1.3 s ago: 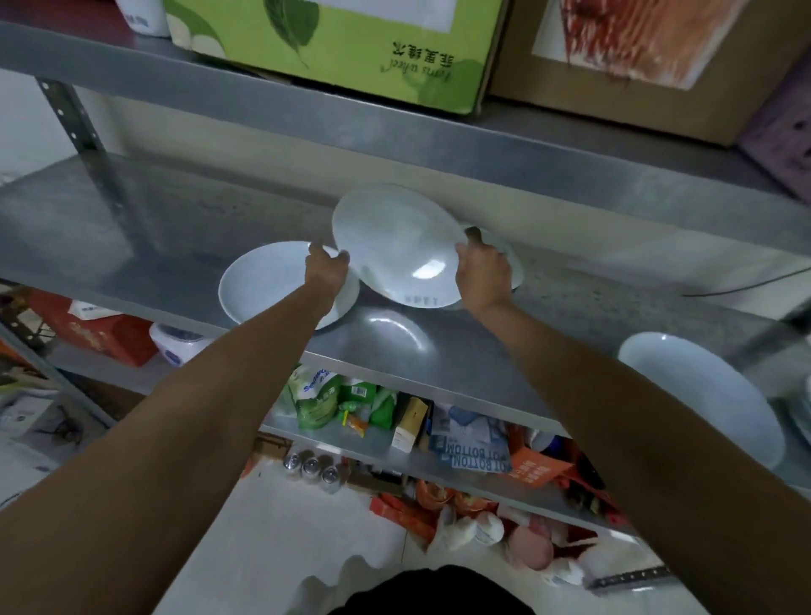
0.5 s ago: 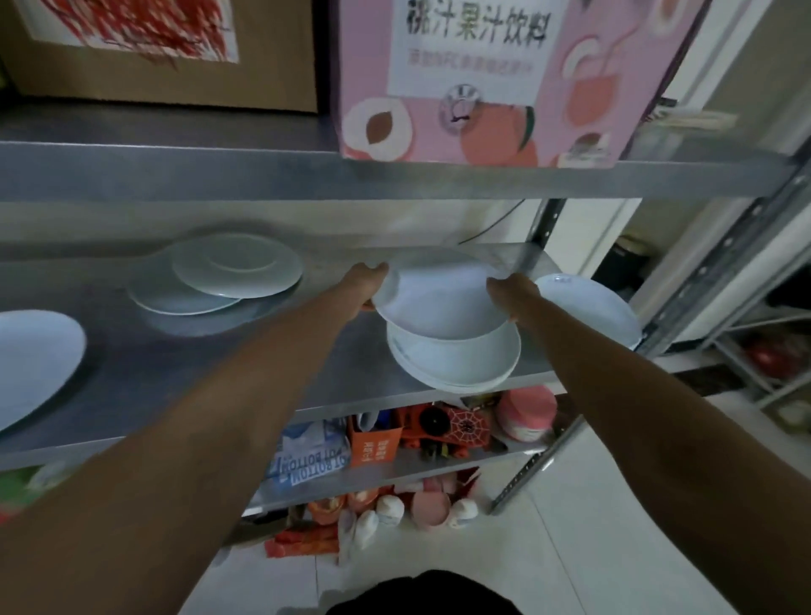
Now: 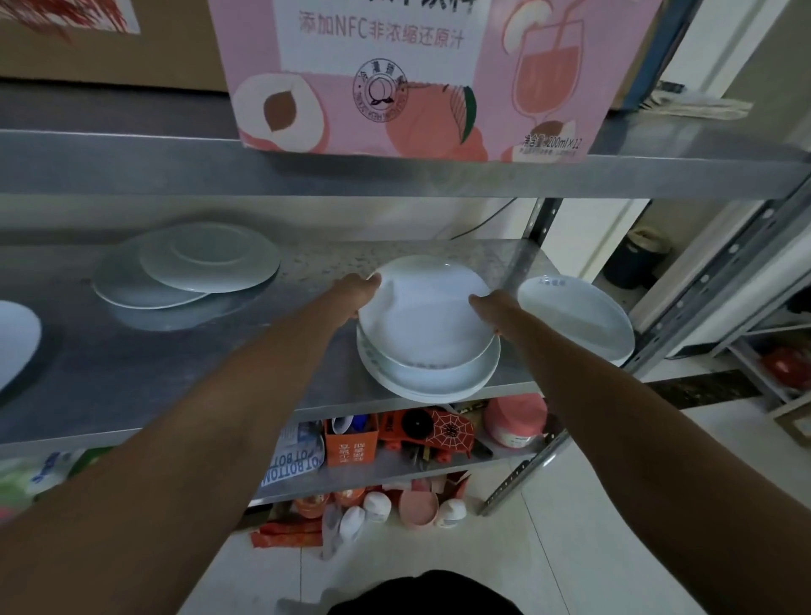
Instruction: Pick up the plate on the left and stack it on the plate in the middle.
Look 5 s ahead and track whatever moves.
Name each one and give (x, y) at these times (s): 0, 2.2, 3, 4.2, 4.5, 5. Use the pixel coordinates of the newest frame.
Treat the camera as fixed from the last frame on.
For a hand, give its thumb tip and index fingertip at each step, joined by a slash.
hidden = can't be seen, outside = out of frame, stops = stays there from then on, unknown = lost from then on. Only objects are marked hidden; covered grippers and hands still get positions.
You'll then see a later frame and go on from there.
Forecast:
large white plate: (427, 312) (423, 338) (423, 338) hidden hidden hidden
large white plate: (10, 342) (17, 287) (443, 303) (462, 312) stops
large white plate: (209, 256) (209, 256) (209, 256) (209, 256) (209, 256) (177, 257)
left hand: (380, 272)/(365, 290) outside (372, 287)/(362, 283) (170, 290)/(165, 257) (87, 287)/(105, 241) (85, 262)/(103, 226)
right hand: (471, 295)/(482, 307) (55, 300)/(55, 306) (505, 318)/(515, 324) (327, 272)/(337, 257) (229, 282)/(224, 249) (221, 313)/(217, 288)

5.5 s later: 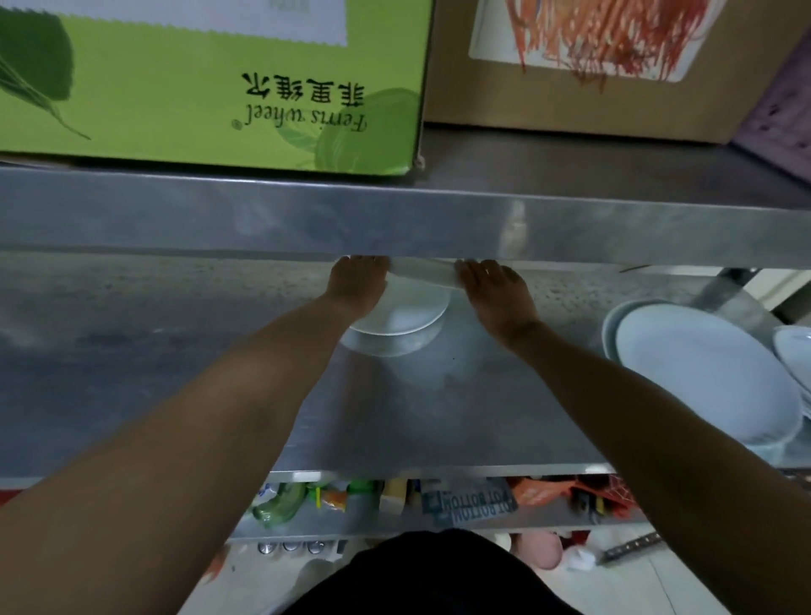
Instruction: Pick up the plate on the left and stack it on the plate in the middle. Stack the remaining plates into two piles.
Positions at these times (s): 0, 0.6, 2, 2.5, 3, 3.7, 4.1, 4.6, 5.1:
large white plate: (424, 270) (554, 276) (733, 399) (715, 411) stops
large white plate: (403, 306) (403, 306) (403, 306) (403, 306) (383, 295) (444, 302) (660, 310) (738, 366) (702, 372)
left hand: (378, 277)/(377, 257) (482, 257)/(462, 243) (525, 340)/(501, 345) (359, 343)/(362, 304) (341, 320)/(347, 330) (384, 305)/(387, 303) (568, 305)/(577, 322) (642, 354)/(643, 368) (612, 311)/(582, 312)
right hand: (481, 293)/(471, 277) (627, 263)/(629, 254) (674, 329)/(659, 316) (459, 334)/(452, 321) (422, 321)/(417, 325) (503, 327)/(507, 328) (742, 346)/(735, 346) outside outside

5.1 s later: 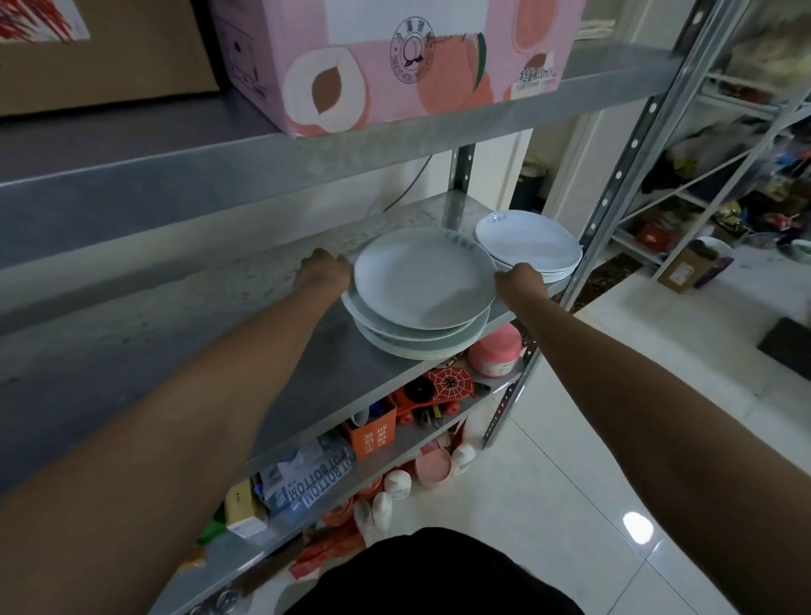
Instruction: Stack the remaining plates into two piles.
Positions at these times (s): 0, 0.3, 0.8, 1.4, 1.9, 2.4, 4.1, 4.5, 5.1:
large white plate: (424, 278) (424, 278) (425, 280) (425, 282) (419, 292) (424, 293) (421, 289) (414, 287) (404, 285)
left hand: (338, 257)/(323, 267) (347, 239)/(348, 265) (349, 233)/(360, 259) (331, 274)/(343, 286) (337, 264)/(344, 281) (368, 235)/(368, 264) (360, 245)/(381, 278) unknown
right hand: (502, 279)/(500, 291) (510, 281)/(495, 312) (491, 278)/(481, 325) (501, 238)/(479, 270) (487, 240)/(471, 277) (475, 295)/(468, 329) (483, 315)/(474, 322) unknown

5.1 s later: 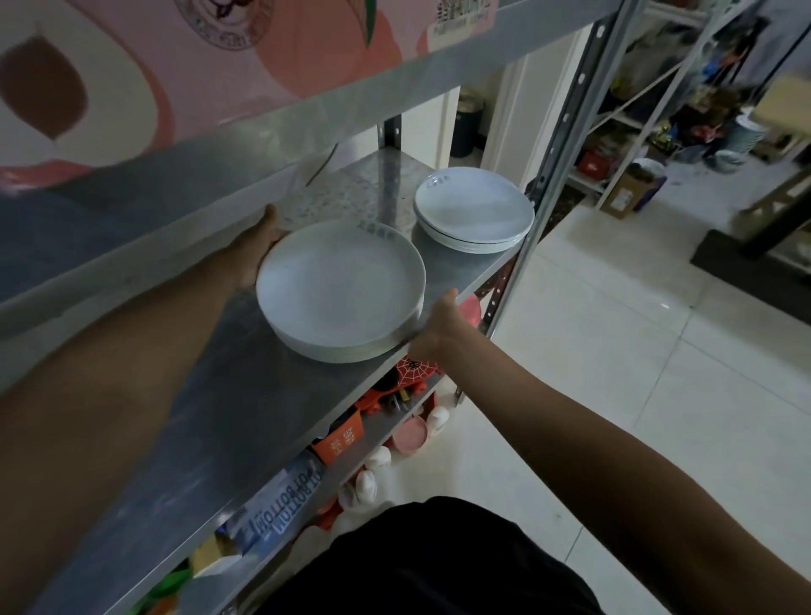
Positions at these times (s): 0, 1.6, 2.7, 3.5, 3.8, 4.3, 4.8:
large white plate: (341, 283) (372, 288) stops
stack of small white plates: (474, 208) (474, 208) (476, 206) (463, 217) (460, 219) stops
left hand: (270, 201)/(304, 240) (341, 173)/(333, 200) (446, 149)/(429, 175) (430, 150)/(429, 190) (431, 150)/(432, 192) (422, 148)/(414, 188) (425, 152)/(409, 191)
right hand: (437, 282)/(413, 324) (566, 267)/(549, 279) (540, 191)/(499, 223) (525, 207)/(497, 220) (522, 199)/(490, 228) (512, 195)/(498, 229) (516, 176)/(499, 212)

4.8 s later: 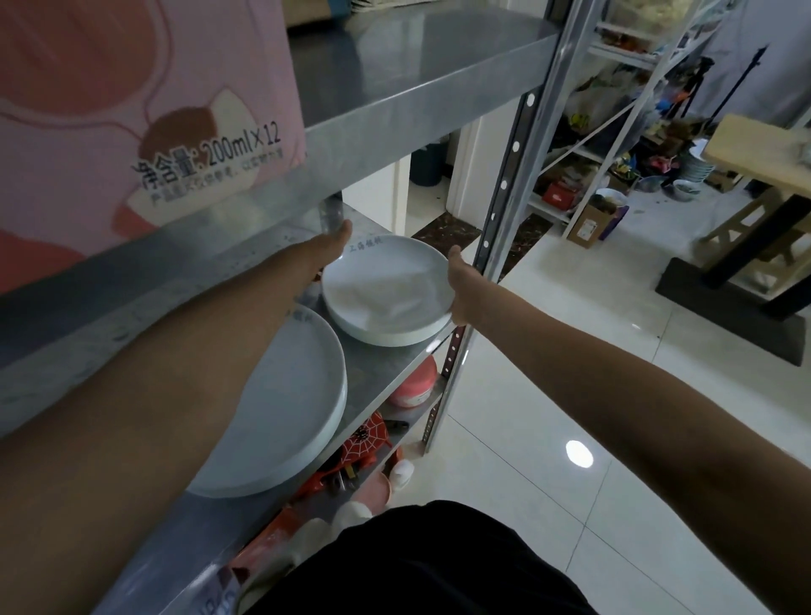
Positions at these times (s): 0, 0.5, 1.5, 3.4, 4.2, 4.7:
large white plate: (272, 396) (245, 399) outside hidden hidden hidden
stack of small white plates: (389, 288) (394, 294) (394, 294) (394, 294) (394, 288) (368, 300)
left hand: (353, 217)/(343, 253) (170, 332)/(160, 349) outside outside (346, 282)/(332, 288) (321, 331)/(315, 318)
right hand: (454, 245)/(441, 279) (335, 340)/(337, 360) (114, 504)/(109, 492) (275, 383)/(312, 347) (448, 293)/(454, 302) (423, 297)/(417, 296)

